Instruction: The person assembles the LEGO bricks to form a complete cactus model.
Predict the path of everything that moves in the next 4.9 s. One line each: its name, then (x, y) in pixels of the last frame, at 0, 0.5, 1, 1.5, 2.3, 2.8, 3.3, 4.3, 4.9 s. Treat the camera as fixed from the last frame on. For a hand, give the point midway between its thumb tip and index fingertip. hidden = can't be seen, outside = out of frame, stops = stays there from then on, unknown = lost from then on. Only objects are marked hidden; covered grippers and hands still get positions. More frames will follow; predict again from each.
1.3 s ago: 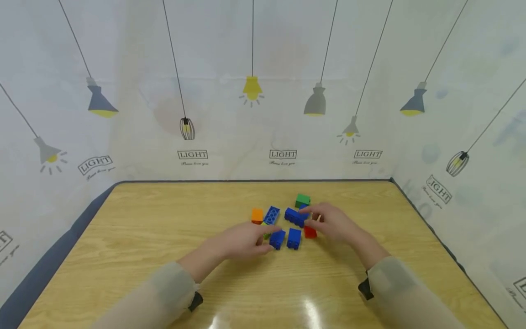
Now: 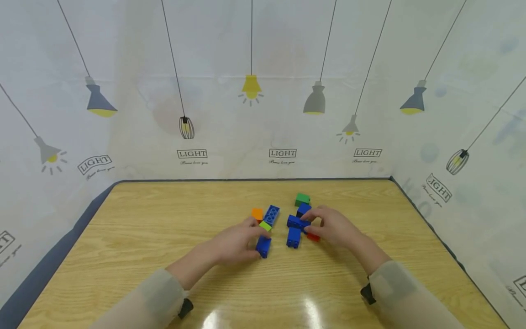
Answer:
dark blue square brick: (263, 246) (260, 250) (257, 250) (255, 246) (257, 235) (258, 234) (264, 235) (267, 241) (267, 243)
dark blue long brick: (298, 223) (300, 224) (305, 217) (305, 218) (297, 227) (297, 225) (284, 222) (265, 228) (263, 228)
left hand: (266, 243) (266, 245) (259, 246) (258, 243) (259, 233) (261, 233) (268, 232) stops
right hand: (301, 222) (302, 222) (307, 213) (308, 210) (300, 217) (294, 222) (284, 219) (275, 227) (272, 228)

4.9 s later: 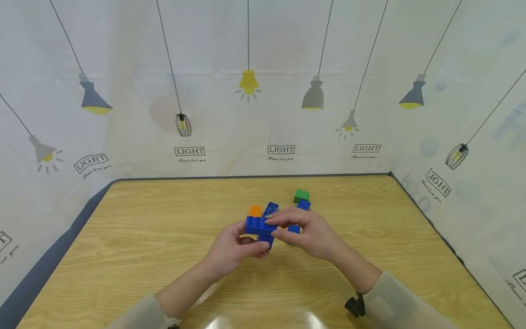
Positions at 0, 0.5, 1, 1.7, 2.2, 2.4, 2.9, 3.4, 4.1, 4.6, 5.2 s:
dark blue square brick: (265, 240) (267, 245) (268, 249) (266, 252) (265, 252) (265, 250) (266, 247) (264, 242) (263, 248) (262, 254) (261, 261)
dark blue long brick: (261, 226) (258, 234) (260, 234) (260, 238) (260, 239) (259, 237) (260, 230) (264, 226) (267, 229) (268, 242) (267, 249)
left hand: (269, 229) (266, 235) (270, 235) (264, 236) (262, 236) (261, 233) (258, 223) (264, 224) (267, 227) (263, 239) (263, 243)
right hand: (271, 226) (271, 235) (270, 234) (271, 238) (270, 240) (271, 236) (272, 233) (271, 232) (275, 224) (277, 240) (275, 246)

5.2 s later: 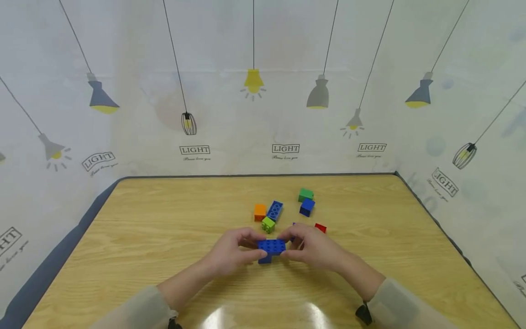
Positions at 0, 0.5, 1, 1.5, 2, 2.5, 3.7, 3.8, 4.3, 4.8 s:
right hand: (279, 244) (280, 244) (279, 244) (280, 242) (289, 236) (315, 226) (315, 228) (314, 229) (316, 232) (308, 223)

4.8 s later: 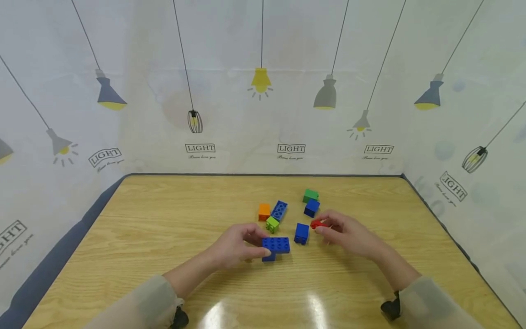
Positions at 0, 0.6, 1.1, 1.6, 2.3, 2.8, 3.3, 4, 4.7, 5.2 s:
red flat square brick: (317, 224) (309, 227) (297, 236) (290, 239) stops
lime green square brick: (273, 224) (273, 224) (273, 224) (273, 224) (273, 224) (273, 224) (273, 224) (273, 224) (274, 227) (294, 211)
right hand: (313, 225) (304, 223) (294, 230) (287, 234) (284, 237) (284, 237) (283, 234) (281, 218) (272, 223) (291, 208)

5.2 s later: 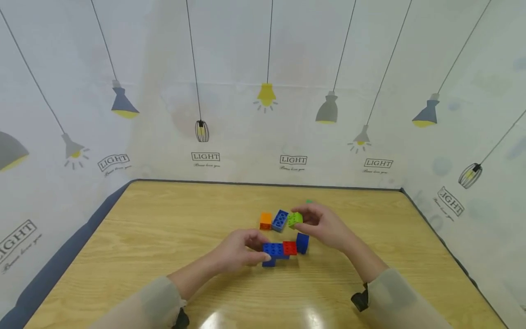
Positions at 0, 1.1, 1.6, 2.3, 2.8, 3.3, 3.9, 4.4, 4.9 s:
lime green square brick: (295, 219) (271, 242) stops
right hand: (292, 216) (271, 239) (271, 240) (269, 239) (269, 240) (268, 240) (291, 227) (293, 217) (284, 218)

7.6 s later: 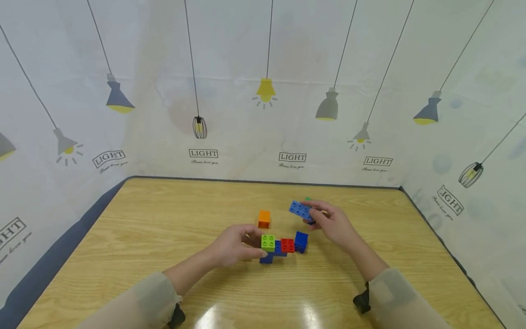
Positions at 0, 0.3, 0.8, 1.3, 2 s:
light blue long brick: (301, 211) (303, 211) (301, 212) (287, 219) (265, 237)
right hand: (304, 204) (306, 203) (302, 209) (293, 217) (272, 234)

